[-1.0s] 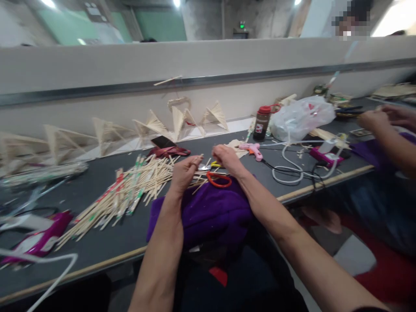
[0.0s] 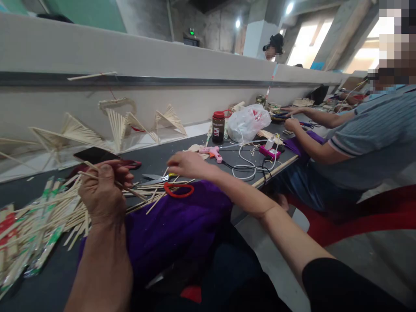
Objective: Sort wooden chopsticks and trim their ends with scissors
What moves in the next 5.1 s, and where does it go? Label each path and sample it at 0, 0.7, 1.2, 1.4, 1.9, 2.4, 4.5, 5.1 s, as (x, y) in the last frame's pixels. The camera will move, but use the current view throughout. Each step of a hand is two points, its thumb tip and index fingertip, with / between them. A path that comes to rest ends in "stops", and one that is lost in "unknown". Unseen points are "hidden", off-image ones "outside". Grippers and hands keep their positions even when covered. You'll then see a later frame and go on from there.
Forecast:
small bundle of wooden chopsticks: (101, 174) (111, 176) (91, 185) (88, 188) (105, 184) (113, 185) (117, 187) (118, 186)
left hand: (109, 166)/(120, 163) (114, 170)/(122, 164) (78, 179)/(86, 175) (71, 182)/(79, 177) (87, 178)/(94, 176) (87, 182)/(91, 179) (92, 182)/(95, 179) (92, 182)/(94, 179)
right hand: (167, 169)/(169, 168) (133, 191)/(142, 198) (154, 182)/(153, 188) (157, 180)/(153, 183) (150, 181)/(151, 184) (148, 181)/(149, 182) (147, 183)/(144, 185) (143, 183)/(146, 183)

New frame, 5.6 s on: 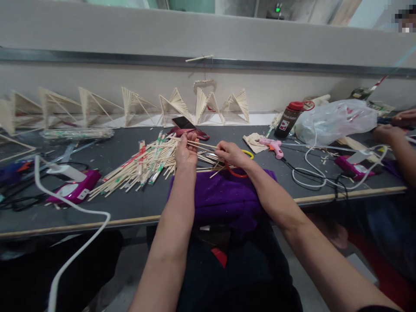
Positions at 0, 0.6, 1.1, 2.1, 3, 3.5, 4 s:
scissors with red and yellow handles: (236, 166) (233, 162) (237, 159) (254, 174) stops
small bundle of wooden chopsticks: (198, 146) (190, 142) (191, 142) (174, 135) (175, 133) (179, 133) (170, 132)
left hand: (185, 136)/(187, 134) (184, 134)/(186, 132) (182, 134)/(185, 132) (175, 127)/(178, 126) (177, 127)/(179, 125) (183, 127)/(185, 127) (177, 127)/(180, 125)
right hand: (216, 153)/(218, 154) (234, 145)/(235, 149) (241, 150)/(239, 151) (239, 162)/(242, 161) (230, 152)/(231, 152) (225, 151)/(224, 155) (224, 158)/(221, 155)

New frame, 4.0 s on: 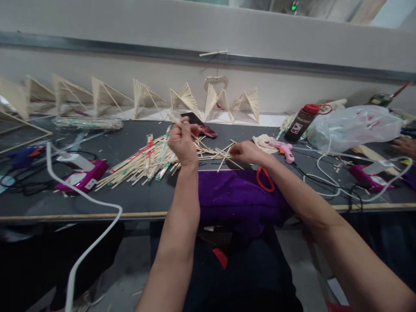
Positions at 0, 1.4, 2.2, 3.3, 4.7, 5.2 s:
small bundle of wooden chopsticks: (182, 127) (238, 133) (227, 130) (224, 129) (206, 127) (183, 130)
left hand: (189, 122)/(192, 120) (231, 141)/(235, 131) (222, 137)/(226, 127) (220, 137)/(223, 127) (207, 128)/(212, 122) (183, 124)/(189, 121)

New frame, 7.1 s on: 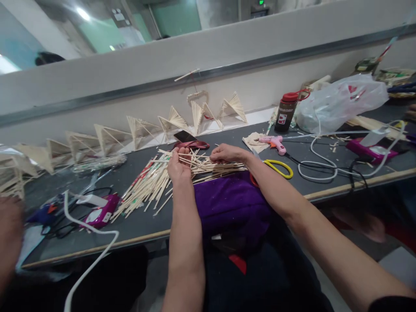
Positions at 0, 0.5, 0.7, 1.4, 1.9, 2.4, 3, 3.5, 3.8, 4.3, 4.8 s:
small bundle of wooden chopsticks: (182, 158) (183, 155) (186, 155) (189, 162) (188, 161) (178, 157) (177, 157) (178, 156) (178, 158) (167, 159) (166, 158)
left hand: (175, 151)/(178, 150) (178, 150)/(180, 147) (180, 149)/(182, 146) (177, 154)/(178, 152) (177, 155)/(178, 152) (171, 152)/(172, 150) (172, 151)/(172, 149) (174, 150)/(175, 148) (172, 150)/(173, 148) (160, 153)/(161, 150) (160, 151)/(162, 148)
right hand: (212, 159)/(215, 163) (207, 161)/(206, 163) (208, 165)/(208, 166) (209, 171)/(206, 164) (207, 165)/(205, 163) (227, 170)/(219, 147) (233, 174)/(219, 157) (214, 161)/(214, 154) (213, 150)/(211, 147) (182, 151)/(182, 151) (176, 146)/(166, 142)

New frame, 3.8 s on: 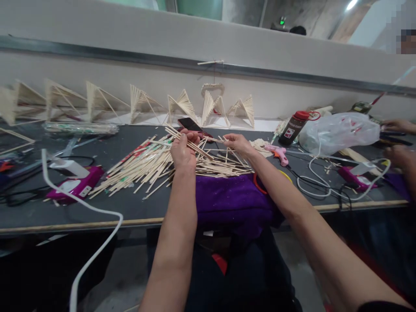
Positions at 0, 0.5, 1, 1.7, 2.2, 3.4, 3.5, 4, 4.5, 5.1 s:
small bundle of wooden chopsticks: (188, 143) (177, 141) (177, 140) (204, 135) (172, 137) (239, 136) (239, 138) (238, 139) (235, 142) (236, 142)
left hand: (184, 134)/(186, 132) (172, 133)/(173, 130) (173, 131)/(176, 128) (209, 133)/(210, 131) (173, 130)/(174, 126) (245, 136)/(246, 136) (245, 136)/(246, 136) (244, 138)/(245, 142) (241, 141)/(239, 143) (242, 143)/(241, 144)
right hand: (222, 145)/(220, 142) (192, 138)/(191, 137) (189, 131)/(179, 124) (219, 127)/(214, 120) (211, 148)/(204, 141) unknown

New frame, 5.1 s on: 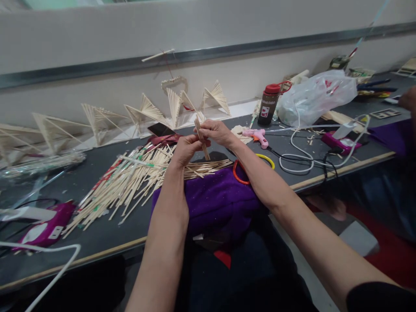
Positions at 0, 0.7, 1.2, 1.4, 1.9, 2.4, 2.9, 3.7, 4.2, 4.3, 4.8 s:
small bundle of wooden chopsticks: (202, 140) (172, 134) (174, 128) (171, 129) (168, 134) (168, 137) (172, 139) (173, 138) (181, 136) (174, 135) (163, 136)
left hand: (207, 140)/(209, 140) (171, 131)/(170, 130) (180, 128)/(178, 126) (176, 128)/(175, 126) (169, 131)/(169, 129) (166, 135)/(166, 132) (166, 135)/(166, 133) (167, 135)/(167, 132) (173, 133)/(173, 128) (171, 133)/(170, 128) (158, 134)/(157, 131)
right hand: (200, 131)/(195, 134) (205, 147)/(203, 146) (204, 144)/(204, 147) (202, 143)/(202, 145) (201, 141)/(200, 144) (200, 139)/(199, 140) (198, 137)/(195, 137) (198, 139)/(197, 139) (196, 143)/(196, 144) (198, 141)/(199, 143) (203, 174)/(195, 172)

